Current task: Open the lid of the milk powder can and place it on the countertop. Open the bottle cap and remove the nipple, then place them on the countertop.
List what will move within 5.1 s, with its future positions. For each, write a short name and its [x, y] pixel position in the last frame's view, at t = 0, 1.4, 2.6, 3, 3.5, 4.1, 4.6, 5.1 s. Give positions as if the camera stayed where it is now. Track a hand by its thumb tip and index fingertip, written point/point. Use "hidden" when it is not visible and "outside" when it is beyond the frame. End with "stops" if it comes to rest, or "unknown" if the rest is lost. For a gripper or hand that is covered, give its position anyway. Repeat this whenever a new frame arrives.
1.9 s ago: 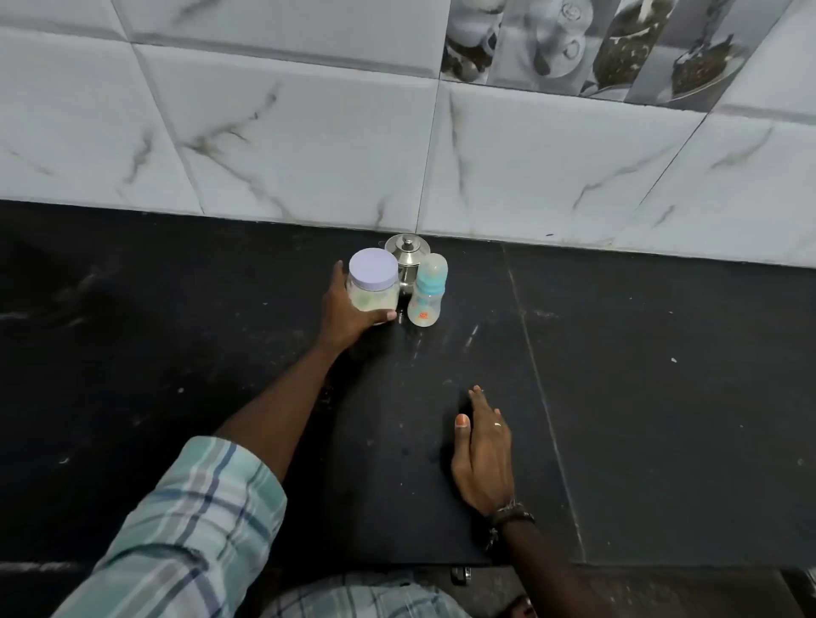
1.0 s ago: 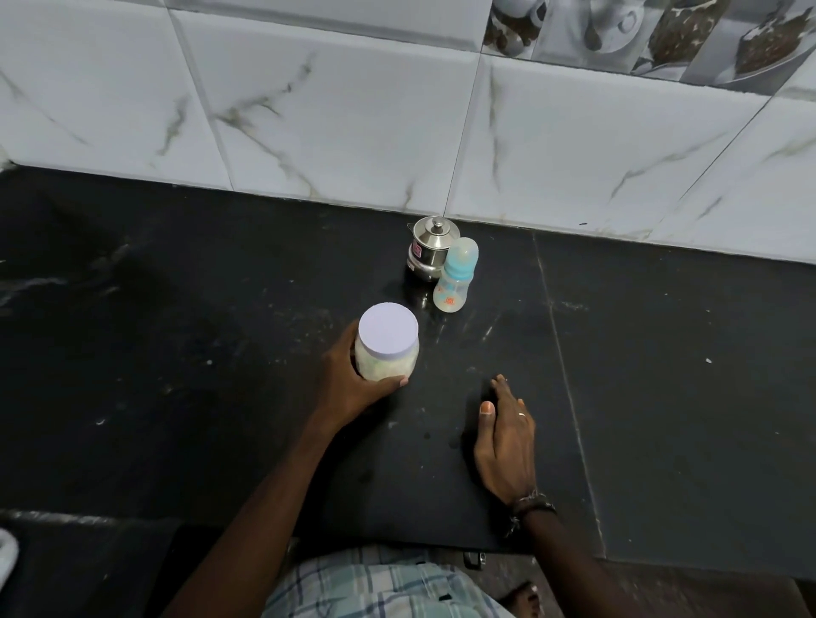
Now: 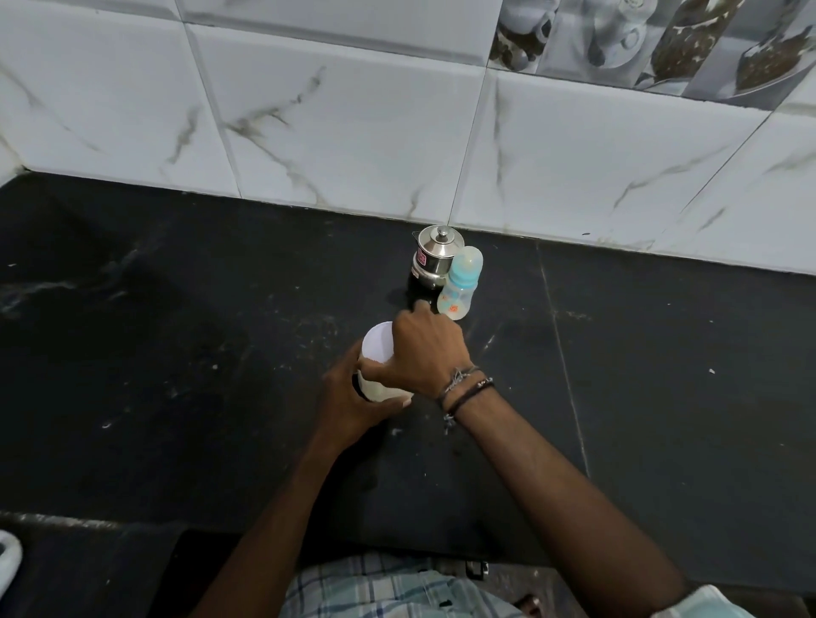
lavender jar lid: [383, 344] [396, 452] [386, 452] stops
clear baby bottle: [455, 299] [455, 299] [453, 299] [456, 319] [464, 381] [474, 386] stops
clear bottle cap: [469, 260] [469, 260] [465, 260] [468, 279] [480, 348] [486, 362] [491, 364] [485, 373]
nipple with blue ring: [464, 276] [464, 276] [461, 277] [464, 295] [475, 362] [481, 373] hidden hidden
left hand: [410, 403]/[378, 346] [410, 406]/[386, 342] [408, 410]/[382, 348] [407, 409]/[379, 346] [410, 384]/[354, 340] [487, 407]/[456, 340] [491, 393]/[476, 365] [496, 396]/[482, 368]
right hand: [357, 359]/[403, 341] [399, 484]/[403, 458] [437, 294]/[475, 236] [449, 307]/[473, 258] [461, 374]/[485, 319] [463, 385]/[485, 333] [461, 368]/[485, 350] [479, 384]/[465, 353]

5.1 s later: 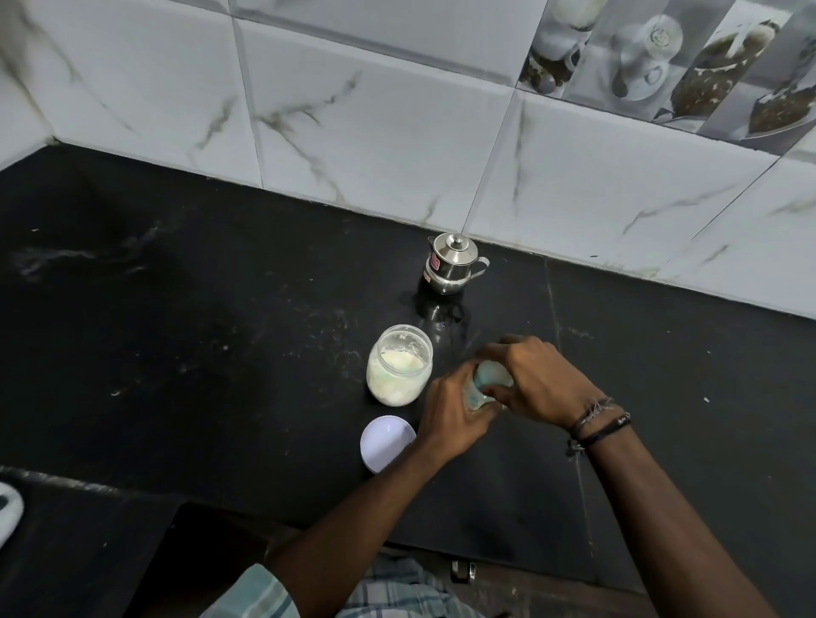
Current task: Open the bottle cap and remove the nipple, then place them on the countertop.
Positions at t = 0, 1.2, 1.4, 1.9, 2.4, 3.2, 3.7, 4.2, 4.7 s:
clear bottle cap: [493, 375] [493, 375] [506, 357] [546, 368] [547, 402] [536, 411] stops
right hand: [485, 386]/[474, 356] [487, 381]/[476, 356] [508, 373]/[483, 339] [532, 386]/[530, 345] [528, 407]/[551, 388] [525, 386]/[560, 332] [477, 387]/[491, 329] [464, 380]/[496, 354] [464, 376]/[493, 350]

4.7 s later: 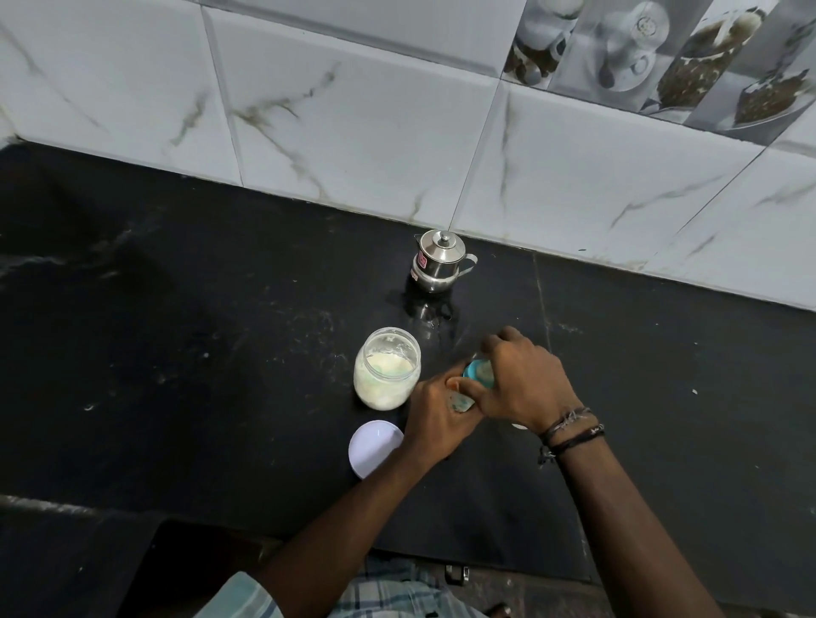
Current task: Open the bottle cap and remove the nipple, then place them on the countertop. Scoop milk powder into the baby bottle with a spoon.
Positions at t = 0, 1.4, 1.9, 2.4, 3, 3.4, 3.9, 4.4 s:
nipple with blue ring: [478, 371] [545, 423] [526, 475] stops
left hand: [484, 393]/[476, 367] [497, 395]/[477, 361] [498, 398]/[477, 367] [500, 403]/[470, 358] [500, 399]/[472, 367] [504, 407]/[464, 354] [499, 422]/[447, 353] [417, 384]/[335, 324]
right hand: [453, 379]/[482, 351] [541, 439]/[531, 390] [526, 495]/[529, 467] [523, 500]/[539, 439] [518, 499]/[534, 437] [516, 502]/[533, 438] [515, 510]/[534, 439] [518, 496]/[550, 423]

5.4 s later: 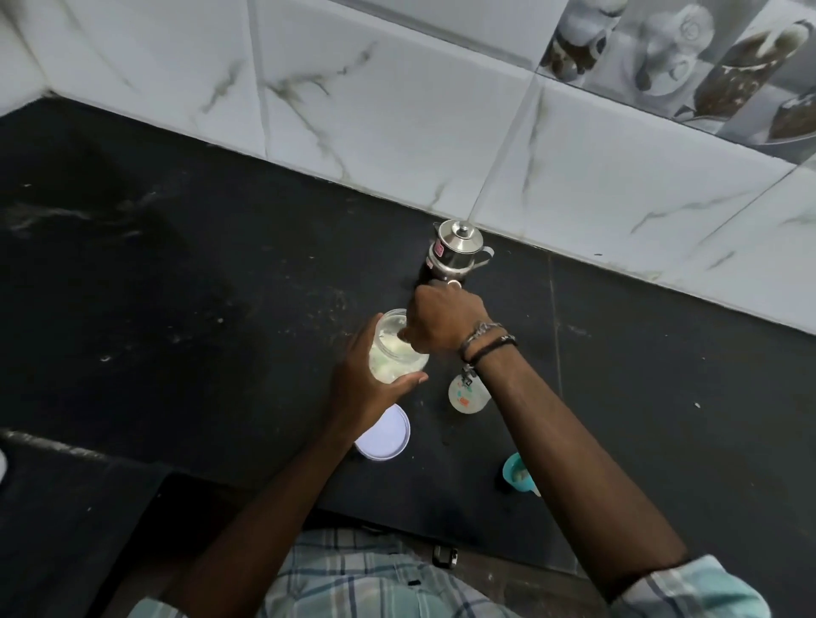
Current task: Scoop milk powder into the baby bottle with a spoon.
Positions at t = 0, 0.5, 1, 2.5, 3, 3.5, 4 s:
pale green measuring spoon: hidden hidden hidden hidden [401, 340] [415, 331] [484, 336]
left hand: [429, 378]/[398, 317] [427, 375]/[392, 317] [426, 375]/[391, 317] [427, 378]/[389, 320] [428, 377]/[389, 315] [425, 381]/[383, 320] [463, 387]/[400, 306]
right hand: [401, 328]/[416, 317] [410, 347]/[423, 339] [407, 347]/[419, 340] [386, 340]/[397, 341] [416, 332]/[440, 344] [445, 327]/[450, 337] [512, 339]/[516, 349]

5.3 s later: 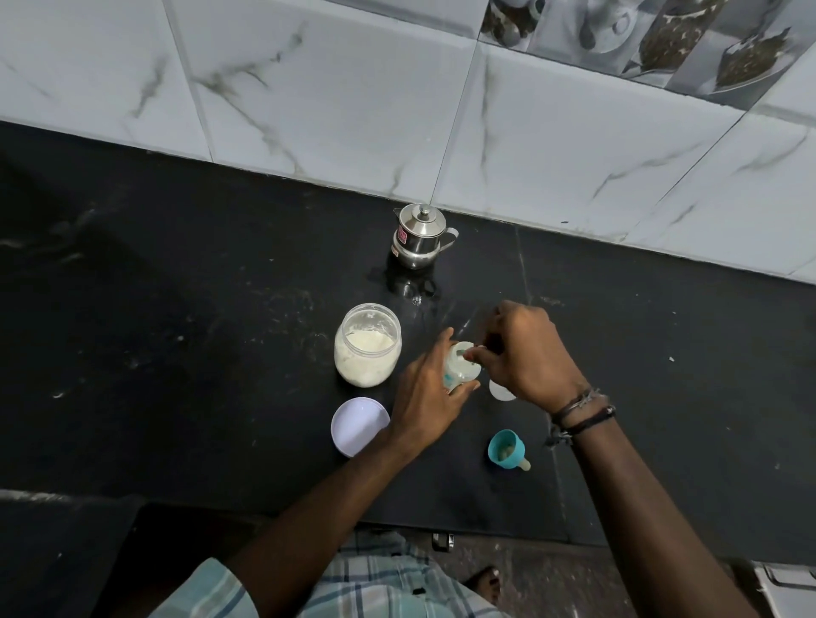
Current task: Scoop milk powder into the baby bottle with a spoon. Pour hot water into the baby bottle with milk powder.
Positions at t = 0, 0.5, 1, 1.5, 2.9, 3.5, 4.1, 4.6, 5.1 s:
pale green measuring spoon: [467, 356] [464, 354] [466, 355] [470, 356] [378, 329] [369, 336] [379, 339] stops
left hand: [478, 383]/[445, 327] [474, 382]/[446, 330] [475, 382]/[447, 330] [476, 383]/[447, 331] [390, 386]/[395, 374] [320, 355]/[321, 362] [324, 353]/[323, 363] [324, 350]/[316, 350] [325, 351]/[321, 364]
right hand: [467, 350]/[482, 349] [474, 355]/[482, 356] [476, 353]/[485, 354] [492, 350]/[500, 358] [390, 312]/[399, 328] [371, 320]/[379, 325] [455, 226]/[457, 237] [441, 233]/[448, 243] [438, 242]/[442, 253]

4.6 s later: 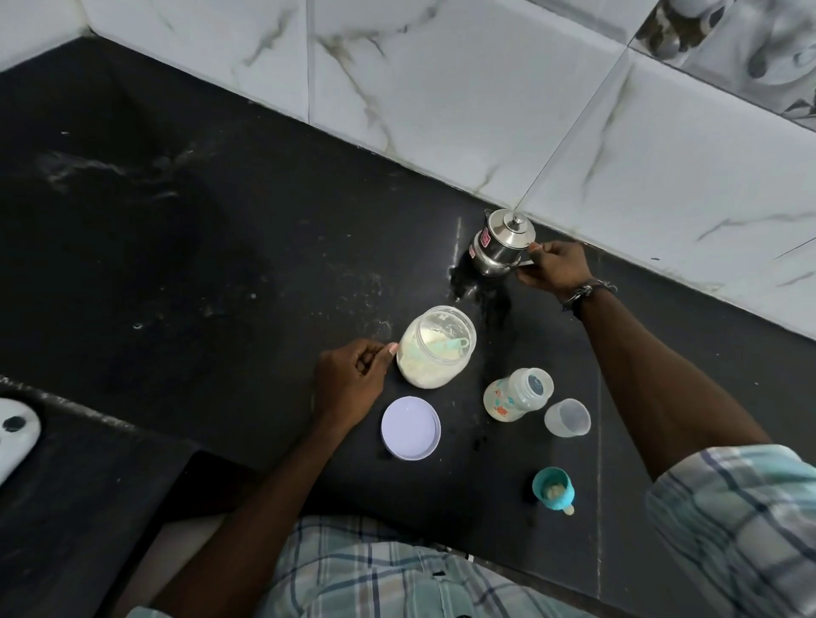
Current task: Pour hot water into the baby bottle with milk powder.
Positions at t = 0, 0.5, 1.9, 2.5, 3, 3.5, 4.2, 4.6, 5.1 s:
small steel kettle: [502, 242] [507, 244] [635, 401] [621, 398] [615, 386] [610, 379] [594, 377] [583, 379] [585, 382]
left hand: [392, 343]/[382, 341] [391, 343]/[383, 355] [546, 427]/[515, 359] [549, 410]/[527, 360] [547, 407]/[529, 362] [546, 406]/[532, 365] [547, 409]/[535, 369] [547, 410]/[530, 381] [546, 409]/[528, 381]
right hand: [529, 246]/[536, 259] [527, 257]/[529, 270] [674, 400]/[677, 413] [640, 385]/[658, 399] [629, 372]/[645, 377] [608, 360]/[629, 359] [589, 363]/[614, 348] [563, 365]/[605, 348] [556, 362]/[601, 343]

